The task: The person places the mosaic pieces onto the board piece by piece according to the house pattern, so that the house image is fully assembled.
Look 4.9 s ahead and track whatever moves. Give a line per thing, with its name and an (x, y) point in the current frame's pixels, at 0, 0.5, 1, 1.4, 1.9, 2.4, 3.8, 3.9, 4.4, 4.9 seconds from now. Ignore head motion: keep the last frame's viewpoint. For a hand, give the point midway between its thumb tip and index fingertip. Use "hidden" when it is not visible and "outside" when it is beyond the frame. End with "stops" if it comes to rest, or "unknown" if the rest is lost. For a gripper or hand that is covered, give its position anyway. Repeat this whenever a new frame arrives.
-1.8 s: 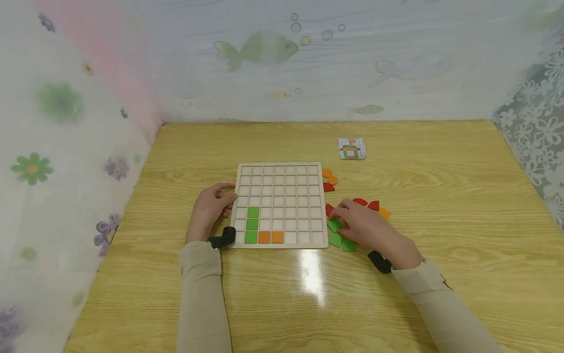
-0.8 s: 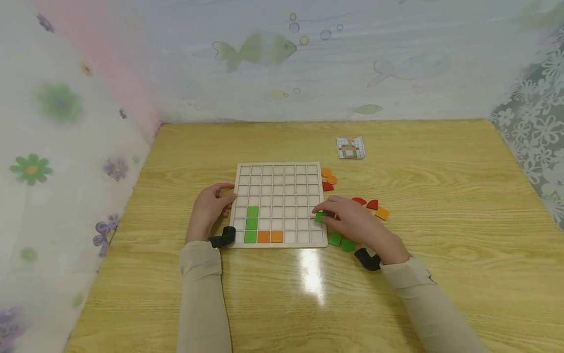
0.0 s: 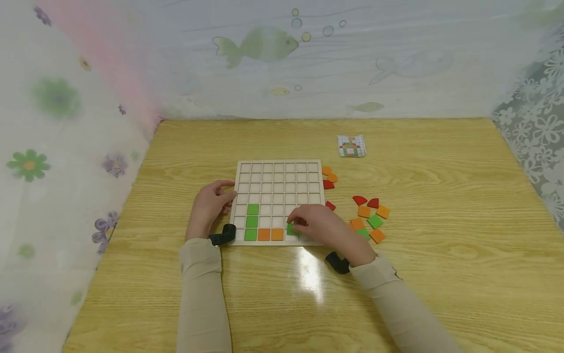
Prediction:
green square tile: (348, 243) (348, 243) (348, 243) (348, 243) (348, 243) (347, 244) (338, 235) (335, 234) (314, 224) (293, 220)
right hand: (288, 227) (284, 232) (286, 230) (296, 227) (326, 228) (339, 238) (335, 234) (332, 232) (309, 220) (291, 217)

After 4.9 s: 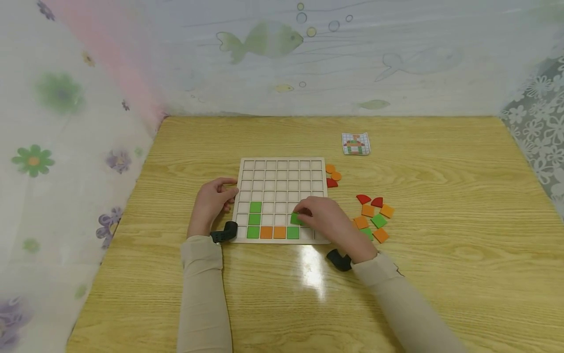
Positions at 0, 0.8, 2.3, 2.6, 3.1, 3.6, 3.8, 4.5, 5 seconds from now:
green square tile: (379, 221) (379, 221) (379, 221) (379, 221) (381, 220) (381, 219) (378, 215) (339, 208) (304, 208)
right hand: (293, 216) (290, 215) (360, 219) (372, 220) (378, 220) (379, 221) (374, 215) (333, 206) (299, 204)

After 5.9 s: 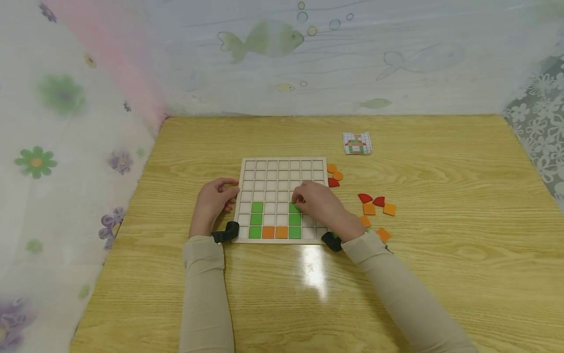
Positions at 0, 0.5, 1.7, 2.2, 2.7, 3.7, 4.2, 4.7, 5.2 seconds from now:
orange square tile: (383, 234) (383, 234) (383, 234) (382, 232) (385, 234) (318, 207) (276, 197) (257, 194) (256, 196)
right hand: (292, 204) (299, 207) (364, 221) (374, 235) (379, 237) (311, 208) (271, 195) (256, 189) (258, 191)

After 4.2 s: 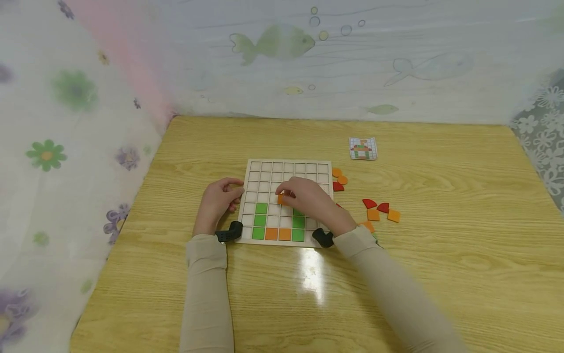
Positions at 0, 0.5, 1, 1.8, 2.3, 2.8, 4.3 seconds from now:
orange square tile: (282, 199) (263, 195) stops
right hand: (276, 196) (261, 190) (263, 192) (281, 195) (315, 208) (353, 220) (366, 228)

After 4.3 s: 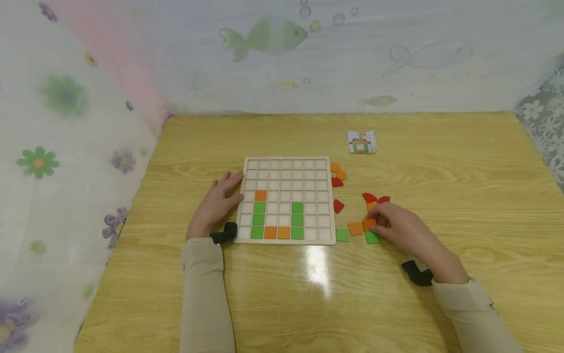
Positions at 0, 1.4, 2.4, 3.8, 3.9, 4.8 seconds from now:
orange square tile: (369, 225) (287, 199) (273, 196) stops
right hand: (366, 224) (284, 197) (273, 191) (328, 209) (333, 211) (351, 229)

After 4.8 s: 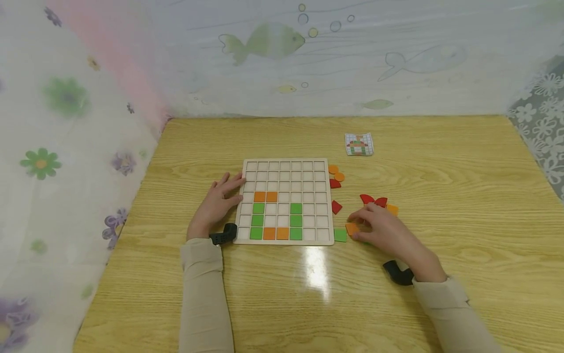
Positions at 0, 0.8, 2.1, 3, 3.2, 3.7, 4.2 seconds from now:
orange square tile: (352, 228) (350, 219) (299, 202) (283, 196) stops
right hand: (348, 230) (344, 219) (295, 200) (280, 192) (280, 192) (283, 191) (294, 195)

